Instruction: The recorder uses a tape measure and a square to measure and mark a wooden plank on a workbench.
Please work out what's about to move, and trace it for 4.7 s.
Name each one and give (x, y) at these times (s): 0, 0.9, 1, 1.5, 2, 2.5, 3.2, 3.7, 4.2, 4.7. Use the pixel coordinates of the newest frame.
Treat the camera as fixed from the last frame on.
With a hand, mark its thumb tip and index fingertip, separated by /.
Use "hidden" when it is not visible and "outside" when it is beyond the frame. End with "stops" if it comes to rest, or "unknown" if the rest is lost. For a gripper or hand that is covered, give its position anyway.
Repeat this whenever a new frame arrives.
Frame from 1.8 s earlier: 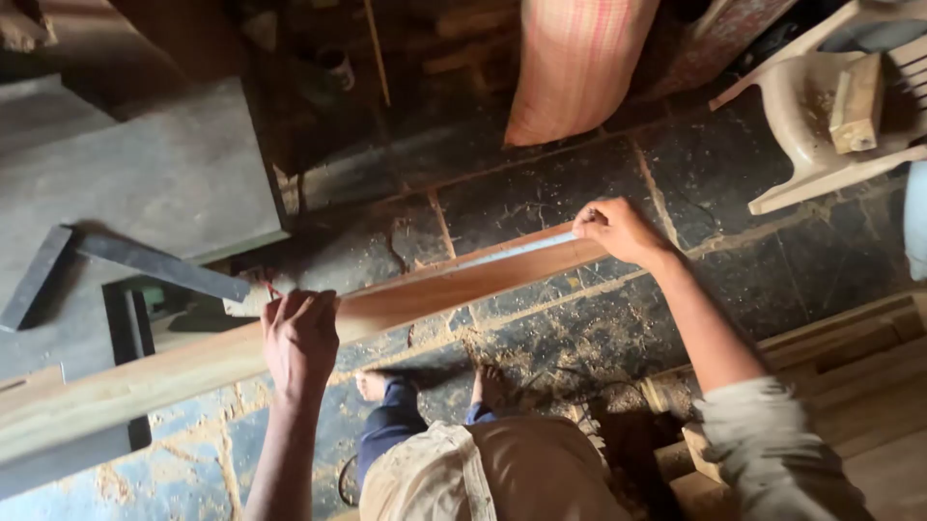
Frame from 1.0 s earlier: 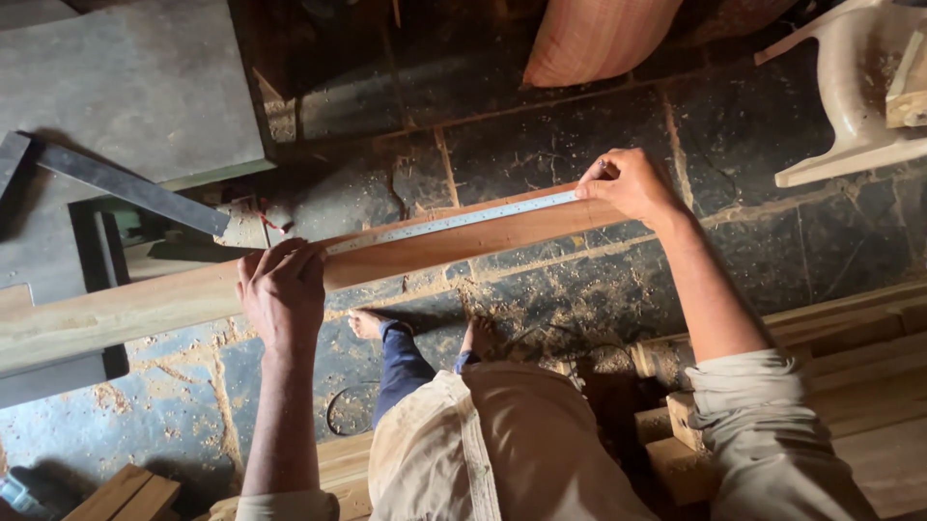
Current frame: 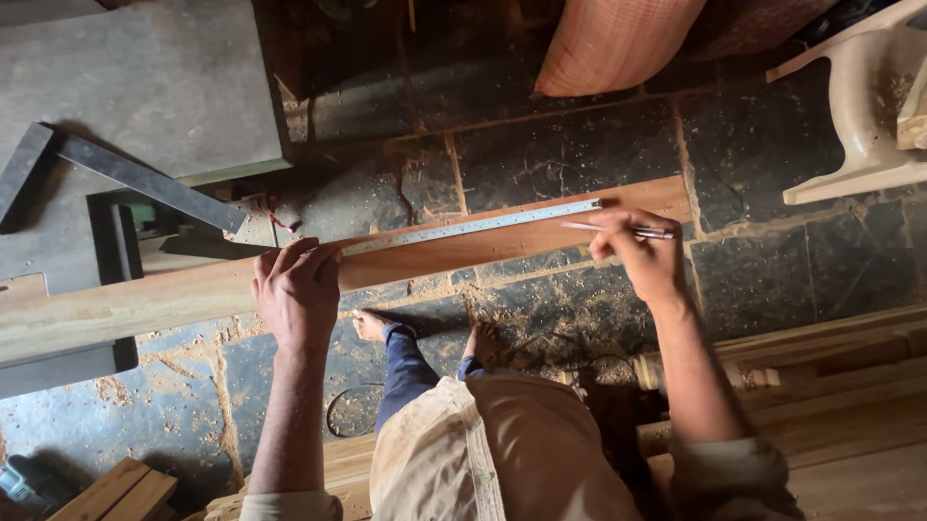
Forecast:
silver pen: (620, 230) (656, 217) (656, 221) (657, 221) (626, 218) (611, 228) stops
right hand: (619, 213)/(599, 221) (661, 205)/(633, 217) (735, 195)/(656, 245) (730, 178)/(660, 234) (667, 196)/(606, 212) (583, 222)/(585, 220) (583, 226)/(575, 217) stops

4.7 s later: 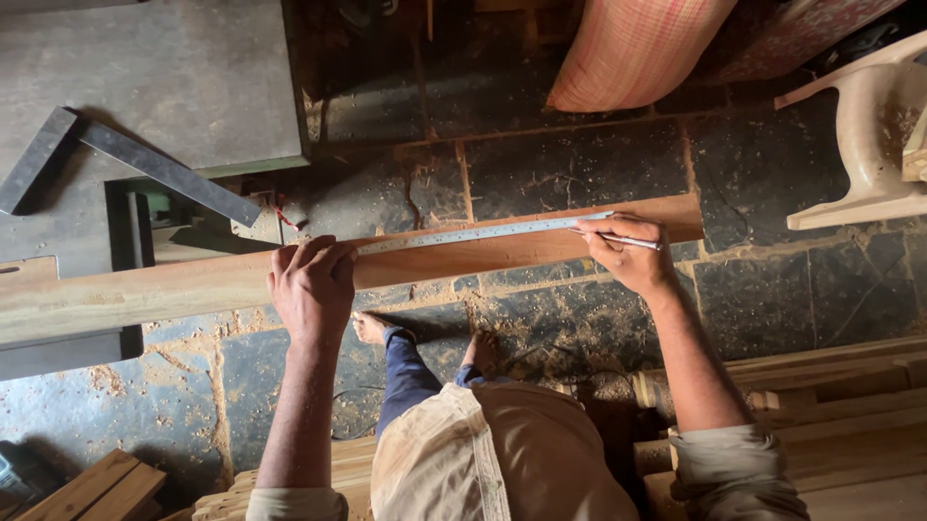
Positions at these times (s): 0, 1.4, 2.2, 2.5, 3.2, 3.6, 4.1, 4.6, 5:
silver pen: (618, 237) (611, 239) (629, 240) (625, 241) (627, 241) (627, 241) (627, 241) (629, 240) (724, 248)
right hand: (592, 232)/(585, 228) (588, 238)/(580, 229) (606, 236)/(597, 231) (601, 236)/(595, 231) (600, 236)/(596, 232) (600, 236)/(597, 233) (601, 238)/(596, 234) (603, 238)/(597, 233) (710, 226)/(699, 220)

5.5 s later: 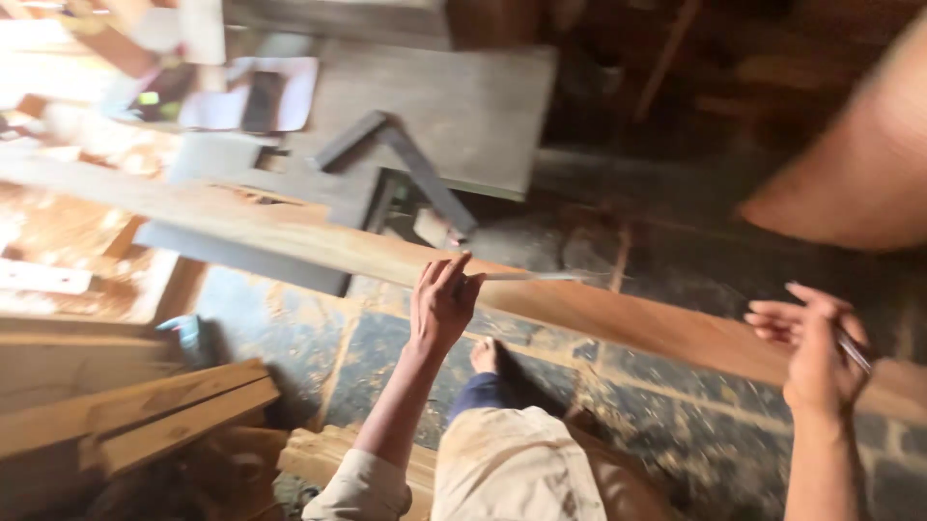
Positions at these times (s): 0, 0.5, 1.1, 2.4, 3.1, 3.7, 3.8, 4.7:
blue tape measure: (507, 276) (448, 252) (380, 223) stops
dark metal try square: (398, 146) (430, 161) (569, 157) (835, 329) (836, 332) (804, 325) stops
silver pen: (840, 336) (731, 305) (620, 273) (779, 490) (784, 479) (805, 454) (804, 458) (818, 351)
left hand: (480, 277)/(467, 253) (412, 273)/(413, 250) (486, 213)/(470, 176) (700, 297)/(711, 265) (706, 296)/(717, 263) (710, 288)/(727, 258) (714, 292)/(728, 257) (715, 294)/(723, 257)
right hand: (817, 298)/(792, 294) (486, 252)/(507, 231) (592, 288)/(615, 285) (775, 460)/(770, 463) (774, 452)/(793, 446) (784, 430)/(788, 417) (784, 433)/(788, 421) (802, 332)/(804, 318)

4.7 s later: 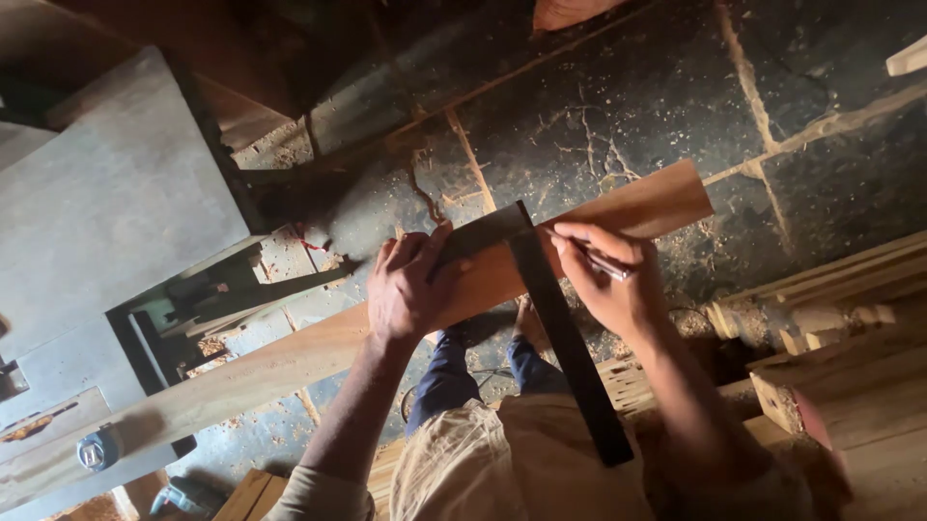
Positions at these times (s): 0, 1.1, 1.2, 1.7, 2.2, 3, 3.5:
silver pen: (591, 255) (615, 305) (607, 308) (622, 337) (609, 386) (616, 382) (631, 373)
right hand: (566, 245)/(561, 228) (583, 287)/(575, 271) (579, 298)/(574, 288) (594, 331)/(588, 316) (588, 372)/(588, 350) (597, 371)/(596, 348) (607, 357)/(608, 332)

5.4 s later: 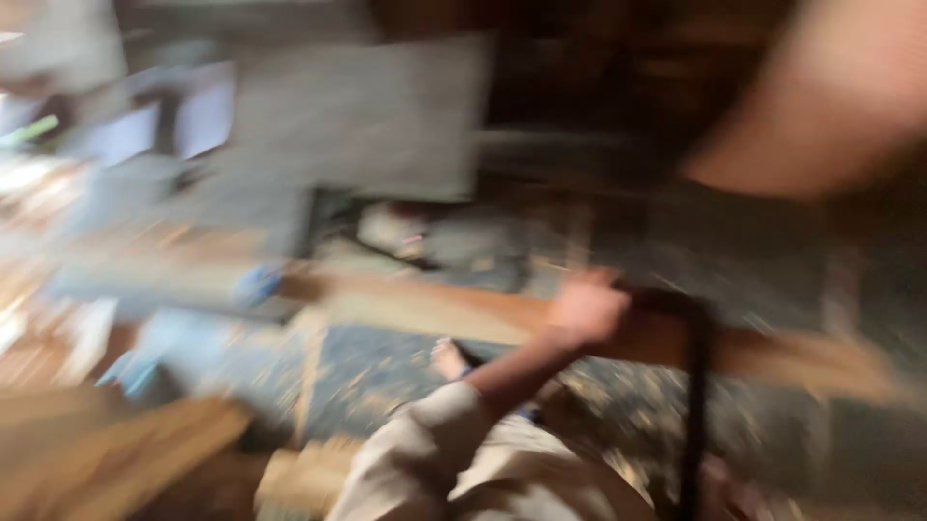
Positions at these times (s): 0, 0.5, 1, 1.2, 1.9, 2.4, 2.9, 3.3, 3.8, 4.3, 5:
blue tape measure: (258, 285) (258, 285) (315, 307) (340, 317) (492, 342) (610, 318) (603, 316) (604, 318) (604, 318) (601, 319) (609, 323)
dark metal try square: (698, 340) (679, 245) (558, 156) (545, 139) (523, 132) stops
silver pen: hidden hidden hidden hidden (592, 342) (830, 380) (810, 375) (810, 379) stops
left hand: (610, 315)/(611, 310) (492, 265)/(484, 225) (391, 307)/(386, 273) (377, 292)/(367, 271) (565, 383)/(541, 307) (513, 286)/(519, 279) (508, 290)/(506, 283) (508, 290)/(506, 283) stops

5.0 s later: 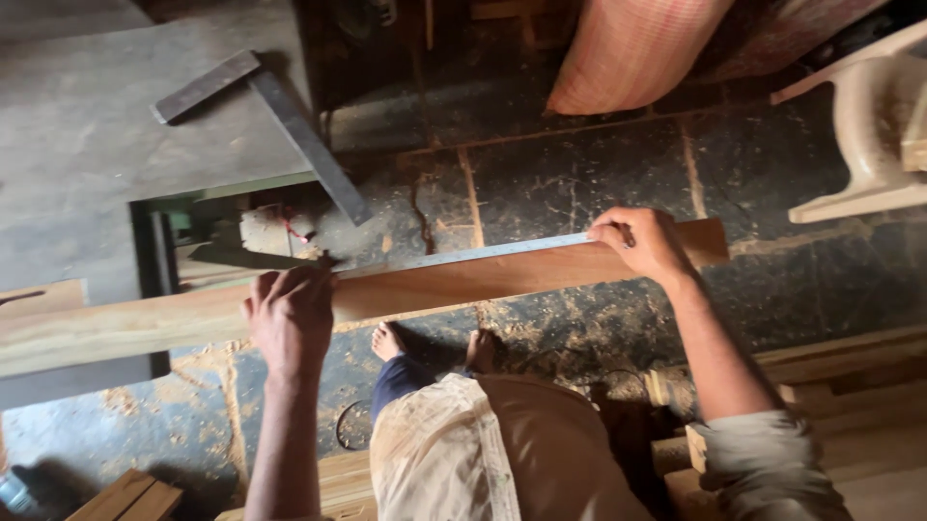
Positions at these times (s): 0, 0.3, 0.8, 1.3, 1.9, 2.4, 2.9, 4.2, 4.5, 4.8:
silver pen: (626, 236) (633, 227) (553, 279) (546, 280) (547, 272) (547, 272) (547, 272) (509, 323) (456, 375) (498, 348)
right hand: (593, 233)/(592, 229) (607, 218)/(603, 204) (528, 272)/(525, 266) (525, 272)/(515, 262) (522, 267)/(516, 258) (522, 267)/(516, 257) (521, 268)/(514, 258) (480, 312)/(475, 305) (434, 383)/(423, 368) (477, 342)/(464, 335)

